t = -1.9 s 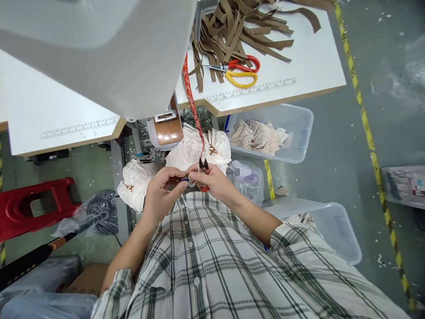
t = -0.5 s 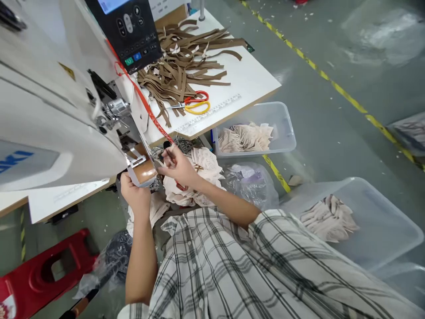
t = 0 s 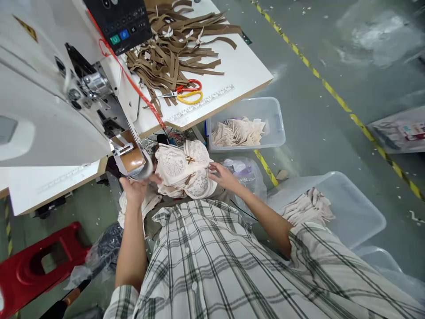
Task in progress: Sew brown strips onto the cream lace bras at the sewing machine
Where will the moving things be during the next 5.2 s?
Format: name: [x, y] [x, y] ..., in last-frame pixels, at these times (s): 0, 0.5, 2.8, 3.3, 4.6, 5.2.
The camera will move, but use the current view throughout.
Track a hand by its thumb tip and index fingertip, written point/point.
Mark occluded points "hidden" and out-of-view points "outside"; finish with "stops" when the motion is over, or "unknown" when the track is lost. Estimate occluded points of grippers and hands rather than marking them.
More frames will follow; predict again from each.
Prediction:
cream lace bra: [184, 168] [198, 200] [165, 188] [165, 193] [148, 196] [152, 194]
brown fabric strip: hidden hidden hidden hidden [144, 184] [157, 162]
left hand: [128, 168]/[149, 171] [194, 196]/[196, 193] [96, 202]/[106, 205] [148, 198]/[149, 211] [146, 191]/[153, 187] [158, 199]/[160, 205]
right hand: [208, 173]/[210, 164] [198, 203]/[190, 200] unknown

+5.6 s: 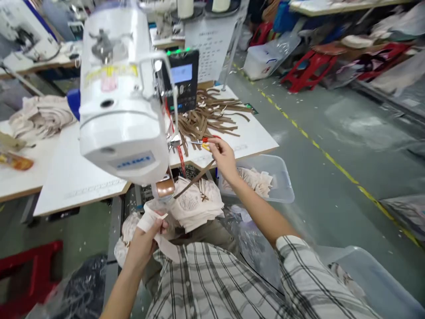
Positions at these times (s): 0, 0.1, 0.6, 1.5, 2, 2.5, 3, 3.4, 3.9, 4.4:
cream lace bra: [157, 227] [161, 223] [161, 222] [161, 219] [167, 219] [168, 216] [172, 215] stops
brown fabric strip: [195, 180] [192, 169] [183, 159] [181, 200] [183, 202] [182, 203] [183, 201] [185, 205] [187, 208] hidden
left hand: [163, 218]/[163, 216] [167, 216]/[166, 215] [169, 211]/[168, 207] [171, 216]/[174, 213] [178, 225]/[181, 226] [178, 220]/[181, 221] [183, 223]/[187, 221] [184, 220]/[186, 218] [185, 215]/[180, 221] [129, 230]/[152, 203]
right hand: [208, 146]/[206, 141] [201, 129]/[202, 117] [184, 112]/[182, 93] [177, 217]/[173, 216] [184, 223]/[184, 228] [185, 220]/[184, 222] [192, 222]/[189, 217] [188, 220]/[189, 221] [187, 219]/[189, 221] [181, 208]/[179, 210]

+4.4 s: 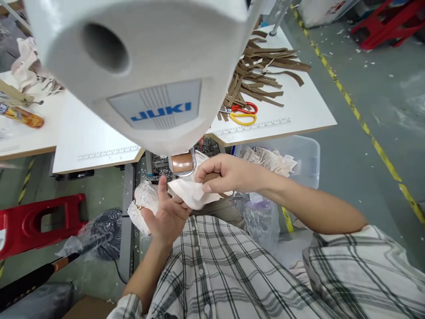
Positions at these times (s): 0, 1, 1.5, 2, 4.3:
cream lace bra: [191, 191] [172, 173] stops
brown fabric strip: hidden hidden [184, 157] [187, 156] [188, 166]
left hand: [140, 205]/[165, 176] [178, 187]/[184, 171] [183, 186]/[186, 166] [177, 183]/[184, 166] [185, 179]/[178, 160]
right hand: [204, 188]/[201, 190] [188, 165]/[202, 163] [191, 160]/[189, 162] [196, 162]/[186, 161] [186, 132]/[182, 120]

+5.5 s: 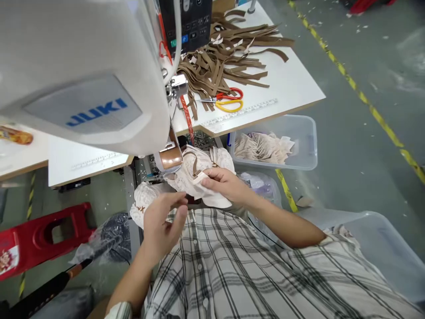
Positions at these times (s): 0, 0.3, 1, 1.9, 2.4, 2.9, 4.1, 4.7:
cream lace bra: [199, 184] [195, 185] [186, 185] [190, 181] [189, 182] [182, 191] [173, 192] [179, 188]
brown fabric strip: [193, 163] [184, 180] [168, 182] [172, 180] hidden hidden hidden hidden
red and yellow scissors: [226, 100] [226, 100] [226, 100] [226, 100] [219, 108] [212, 194] [186, 200] [217, 126]
left hand: [183, 207]/[185, 196] [191, 189]/[188, 199] [180, 189]/[185, 198] [182, 184]/[184, 197] [172, 183]/[175, 194] [165, 185]/[173, 195] [163, 188]/[169, 197] [164, 185]/[169, 195]
right hand: [200, 182]/[196, 186] [194, 194]/[198, 198] [187, 188]/[181, 181] [187, 188]/[185, 189] [224, 109]/[223, 102] [218, 202]/[210, 189] [193, 203]/[186, 190] [222, 137]/[219, 121]

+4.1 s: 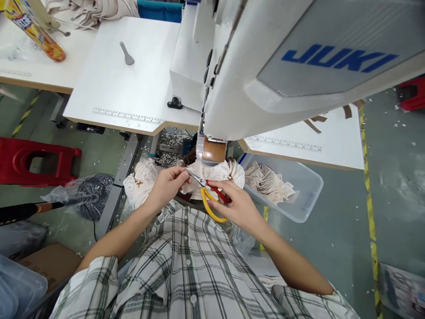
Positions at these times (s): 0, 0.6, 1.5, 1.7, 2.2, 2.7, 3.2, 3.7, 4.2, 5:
cream lace bra: [198, 179] [211, 179] [212, 195] [209, 184] [197, 157] [196, 154] [194, 154] [204, 157] [199, 157] [204, 158]
brown fabric strip: hidden hidden [239, 168] [246, 148] [226, 149] [223, 149] [223, 150] [227, 147] [222, 147] [225, 145]
red and yellow scissors: [211, 194] [275, 139] [293, 118] stops
left hand: [191, 170]/[190, 182] [198, 169]/[196, 181] [186, 208]/[213, 178] [221, 231]/[211, 168] [211, 184]/[211, 153] [208, 175]/[207, 146] [204, 173]/[205, 145] [205, 174]/[208, 145] [203, 172]/[201, 144] [205, 172]/[197, 133]
right hand: [210, 199]/[207, 184] [272, 151]/[277, 135] [234, 172]/[225, 178] [231, 160]/[228, 162] [228, 128]/[223, 128] [227, 122]/[227, 128] [224, 120]/[229, 130] [240, 124]/[235, 121] [239, 140]/[233, 139] [242, 140]/[232, 140]

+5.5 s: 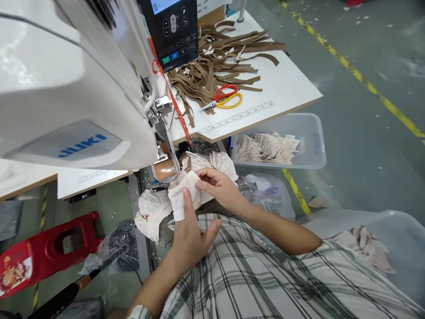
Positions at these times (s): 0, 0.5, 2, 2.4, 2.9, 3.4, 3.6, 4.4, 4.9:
cream lace bra: [188, 191] [195, 196] [215, 176] [191, 195] [170, 229] [228, 230] [212, 219] [207, 197] [190, 210]
brown fabric strip: [188, 165] [183, 176] [247, 147] [172, 182] [133, 209] [194, 191] [200, 187] [209, 182] [187, 188]
left hand: [216, 222]/[187, 190] [189, 209]/[195, 186] [184, 191]/[187, 179] [139, 226]/[140, 227] [167, 233]/[169, 236] [218, 207]/[221, 211] [214, 210]/[215, 215] [163, 192]/[159, 185] [188, 206]/[188, 196]
right hand: [195, 184]/[193, 181] [195, 203]/[195, 203] [284, 153]/[295, 149] [194, 183]/[195, 171] [167, 240]/[169, 232] [237, 215]/[223, 207] [214, 196]/[209, 198] [322, 119]/[303, 131] [192, 205]/[197, 210]

